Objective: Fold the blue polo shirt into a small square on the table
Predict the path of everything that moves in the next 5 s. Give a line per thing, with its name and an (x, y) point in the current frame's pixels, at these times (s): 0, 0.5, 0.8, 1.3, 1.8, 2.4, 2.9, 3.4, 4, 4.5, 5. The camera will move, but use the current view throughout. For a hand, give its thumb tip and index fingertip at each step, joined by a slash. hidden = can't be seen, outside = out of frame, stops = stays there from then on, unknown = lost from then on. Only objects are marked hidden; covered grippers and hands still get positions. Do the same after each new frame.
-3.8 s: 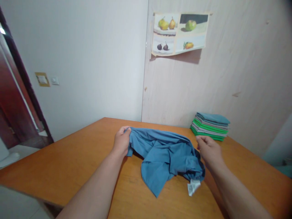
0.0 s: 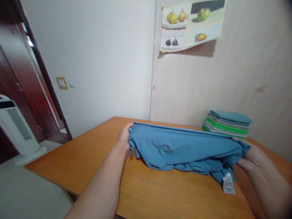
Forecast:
blue polo shirt: (182, 150) (182, 150) (184, 150) (190, 174) (190, 175) (183, 179) (188, 175) (176, 158) (174, 146) (172, 146) (171, 147)

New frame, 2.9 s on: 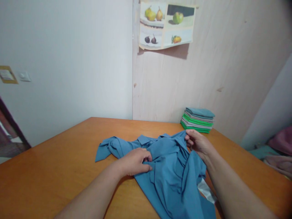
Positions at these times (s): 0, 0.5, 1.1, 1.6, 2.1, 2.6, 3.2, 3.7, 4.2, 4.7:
blue polo shirt: (167, 170) (157, 155) (154, 144) (153, 144) (152, 145) (151, 147) (151, 150) (151, 146) (156, 146) (158, 145)
left hand: (151, 170)/(151, 164) (131, 134)/(130, 135) (112, 126)/(109, 125) (112, 127)/(109, 125) (113, 129)/(111, 126) unknown
right hand: (186, 131)/(188, 135) (200, 128)/(203, 131) (203, 128)/(203, 130) (202, 128)/(202, 130) (199, 128)/(199, 129) (193, 129)/(194, 129) (161, 157)/(159, 151) (185, 134)/(187, 135) (164, 146)/(164, 149) (154, 157)/(156, 160)

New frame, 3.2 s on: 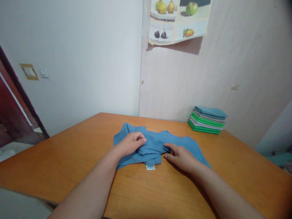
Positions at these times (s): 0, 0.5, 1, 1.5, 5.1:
blue polo shirt: (156, 147) (157, 143) (162, 143) (164, 142) (164, 145)
left hand: (147, 139)/(145, 142) (149, 167)/(151, 145) (144, 153)/(147, 154) (151, 141)/(155, 145) (116, 119)/(116, 122)
right hand: (166, 154)/(164, 148) (193, 134)/(195, 134) (170, 144)/(170, 147) (160, 154)/(162, 156) (209, 129)/(207, 125)

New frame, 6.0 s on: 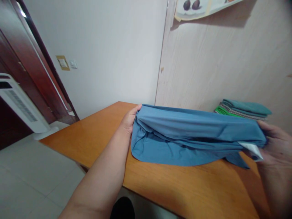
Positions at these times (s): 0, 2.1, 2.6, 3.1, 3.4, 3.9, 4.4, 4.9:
blue polo shirt: (192, 135) (175, 144) stops
right hand: (255, 124)/(250, 120) (186, 137)/(186, 138) stops

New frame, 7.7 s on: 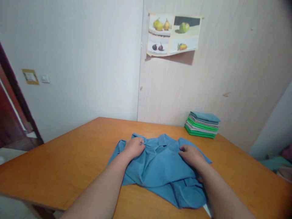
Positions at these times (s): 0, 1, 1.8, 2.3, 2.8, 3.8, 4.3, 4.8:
blue polo shirt: (160, 167) (153, 165) (154, 167) (153, 166) (155, 164) (152, 189) (154, 182) (152, 182)
left hand: (143, 144)/(142, 146) (147, 140)/(143, 138) (128, 123)/(127, 126) (128, 121)/(127, 124) (140, 129)/(139, 128) (142, 171)/(135, 175) (150, 152)/(151, 145) (149, 152)/(151, 145)

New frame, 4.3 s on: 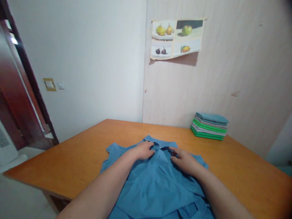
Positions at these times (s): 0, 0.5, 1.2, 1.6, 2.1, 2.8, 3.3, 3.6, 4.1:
left hand: (155, 152)/(156, 146) (154, 153)/(156, 145) (156, 160)/(156, 156) (151, 155)/(154, 156) (152, 158)/(156, 161) (153, 161)/(155, 160) (159, 161)/(158, 158) (154, 163)/(157, 161) (156, 162)/(158, 163)
right hand: (172, 157)/(168, 148) (171, 155)/(168, 146) (165, 140)/(166, 136) (164, 143)/(165, 144) (162, 158)/(161, 157) (162, 160)/(161, 159) (158, 156)/(162, 159) (162, 160)/(162, 157) (162, 158)/(163, 154)

